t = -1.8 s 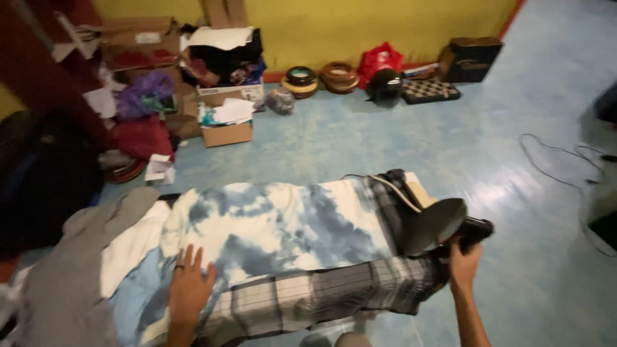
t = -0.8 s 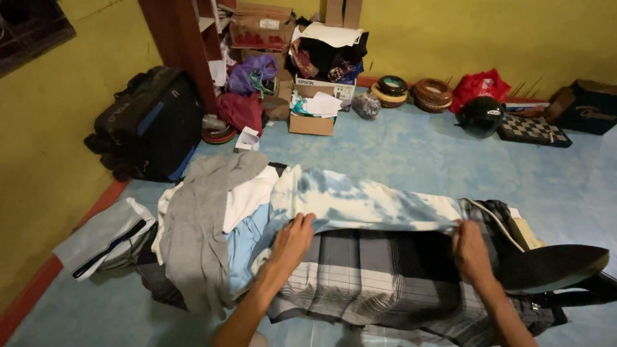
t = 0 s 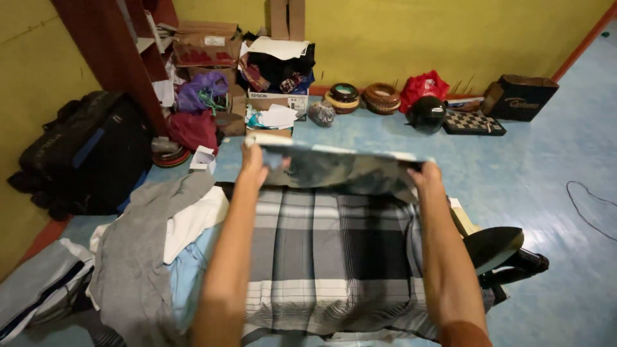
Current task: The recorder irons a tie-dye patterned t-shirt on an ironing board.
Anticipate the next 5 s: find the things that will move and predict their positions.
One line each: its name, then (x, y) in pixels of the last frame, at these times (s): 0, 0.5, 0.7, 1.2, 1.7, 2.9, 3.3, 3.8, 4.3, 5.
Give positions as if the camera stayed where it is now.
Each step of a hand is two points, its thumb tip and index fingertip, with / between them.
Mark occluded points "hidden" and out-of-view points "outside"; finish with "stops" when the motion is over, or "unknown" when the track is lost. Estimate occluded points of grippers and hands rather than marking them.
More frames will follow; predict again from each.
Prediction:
blue and white tie-dye t-shirt: (339, 172) (353, 154) (360, 188) (346, 234) (350, 234) (356, 221) (350, 219) stops
left hand: (256, 137)/(265, 133) (247, 97)/(242, 82) (258, 187)/(263, 170) (272, 314)/(281, 293) (262, 299)/(273, 268) (279, 196)/(262, 193) (282, 219)/(268, 204) (294, 286)/(293, 277) (296, 288)/(297, 274) (285, 220)/(268, 220)
right hand: (418, 152)/(410, 147) (470, 131)/(461, 132) (461, 182)/(464, 173) (400, 225)/(403, 216) (299, 290)/(293, 278) (340, 208)/(343, 203) (324, 256)/(313, 245) (336, 280)/(329, 271) (320, 271)/(320, 258) (353, 233)/(361, 247)

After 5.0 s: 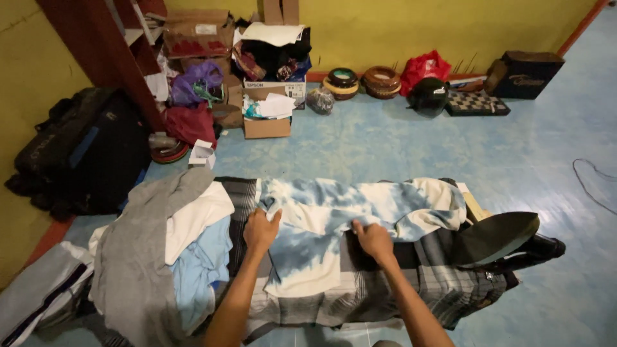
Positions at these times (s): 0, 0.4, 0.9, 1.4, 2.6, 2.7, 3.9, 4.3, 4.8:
blue and white tie-dye t-shirt: (347, 212) (341, 211) (345, 211) (346, 210) (333, 205) stops
black corded clothes iron: (505, 243) (505, 243) (505, 243) (505, 243) (505, 243) (505, 243) (505, 243) (496, 244) (449, 220)
left hand: (282, 211)/(265, 212) (275, 199)/(272, 204) (277, 196)/(267, 188) (281, 223)/(272, 215) (302, 240)/(300, 221) (303, 239)/(297, 220) (297, 239)/(292, 222) (288, 241)/(284, 223) (289, 277)/(273, 267)
right hand: (353, 222)/(362, 236) (338, 218)/(341, 227) (340, 220)/(356, 209) (307, 266)/(311, 248) (304, 240)/(305, 228) (306, 244)/(310, 228) (487, 290)/(524, 298) (511, 256)/(527, 254) (469, 219)/(470, 210)

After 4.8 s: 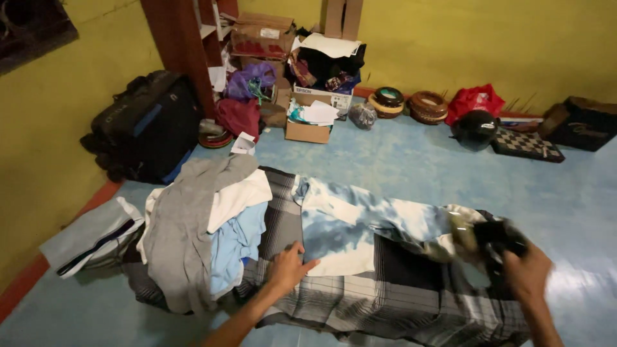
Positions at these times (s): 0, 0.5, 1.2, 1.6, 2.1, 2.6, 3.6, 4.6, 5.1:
black corded clothes iron: (487, 245) (351, 234) (342, 227) (347, 233) (344, 230) (347, 236) (336, 247) (353, 246) (347, 242)
left hand: (318, 266)/(304, 254) (306, 263)/(297, 251) (297, 220)/(294, 210) (344, 276)/(346, 265) (362, 299)/(361, 289) (297, 232)/(298, 219) (297, 221)/(302, 206) stops
right hand: (509, 248)/(511, 240) (358, 221)/(374, 218) (351, 219)/(362, 214) (352, 226)/(364, 221) (349, 223)/(358, 218) (355, 231)/(364, 225) (345, 239)/(350, 230) (359, 232)/(365, 234) (352, 229)/(361, 228)

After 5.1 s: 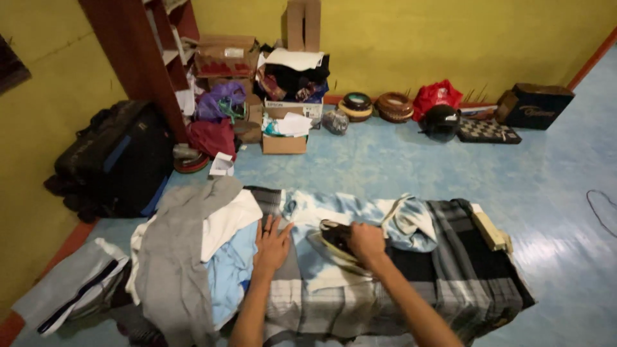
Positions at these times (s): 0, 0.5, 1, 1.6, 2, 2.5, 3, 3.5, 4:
black corded clothes iron: (345, 247) (324, 241) (322, 240) (326, 245) (335, 258) (333, 264) (331, 273) (333, 241) (325, 243)
left hand: (288, 235)/(293, 221) (281, 234)/(284, 218) (280, 239)/(292, 221) (280, 235)/(291, 221) (275, 240)/(293, 225) (281, 233)/(296, 223) stops
right hand: (348, 233)/(355, 232) (329, 233)/(338, 228) (326, 230)/(336, 228) (328, 235)/(337, 232) (336, 248)/(341, 239) (338, 257)/(341, 245) (340, 266)/(342, 252) (336, 233)/(346, 228) (328, 233)/(338, 227)

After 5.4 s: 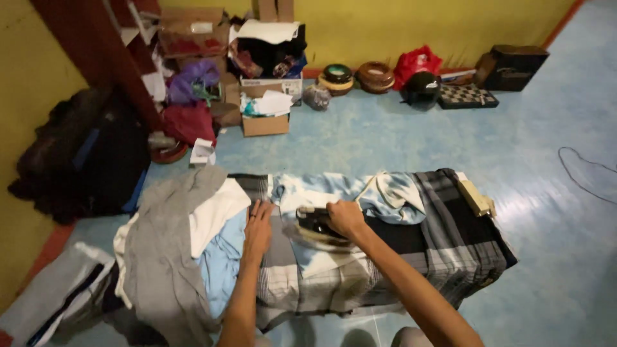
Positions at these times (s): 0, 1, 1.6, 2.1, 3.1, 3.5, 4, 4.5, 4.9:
black corded clothes iron: (323, 227) (314, 257) (319, 251) (320, 249) (315, 229) (321, 224) (310, 225) (309, 223) (316, 224)
left hand: (266, 222)/(274, 204) (286, 230)/(278, 210) (284, 229)/(277, 209) (284, 228)/(277, 209) (270, 219)/(271, 206) (264, 223)/(270, 208) stops
right hand: (323, 219)/(332, 212) (322, 247)/(323, 232) (326, 241)/(330, 230) (327, 240)/(329, 229) (318, 219)/(327, 213) (325, 213)/(333, 210) (313, 215)/(321, 210) (316, 211)/(322, 209) (324, 211)/(328, 210)

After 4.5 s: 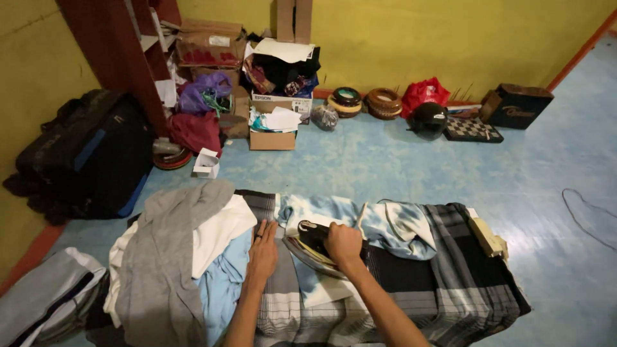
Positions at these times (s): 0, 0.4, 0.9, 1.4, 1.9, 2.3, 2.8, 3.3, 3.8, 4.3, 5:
blue and white tie-dye t-shirt: (349, 217) (349, 217) (349, 217) (349, 217) (349, 217) (349, 217) (349, 217) (349, 217) (341, 232) (342, 223) (344, 178)
black corded clothes iron: (320, 247) (327, 248) (328, 247) (331, 245) (365, 224) (511, 236) (504, 267) (506, 267) (512, 270) stops
left hand: (272, 241)/(275, 222) (273, 240)/(274, 222) (276, 239)/(277, 223) (277, 238)/(278, 223) (278, 239)/(278, 223) (286, 239)/(280, 222) (285, 234)/(279, 218) (288, 238)/(280, 223) (342, 292)/(333, 264) (304, 228)/(301, 223) (255, 150)/(247, 153)
right hand: (328, 235)/(334, 233) (336, 236)/(341, 235) (336, 233)/(340, 233) (333, 232)/(340, 231) (388, 224)/(388, 212) (519, 247)/(512, 248) (515, 277)/(510, 278) (514, 279)/(523, 279) (413, 237)/(417, 231) (426, 216)/(417, 220) (469, 176)/(463, 172)

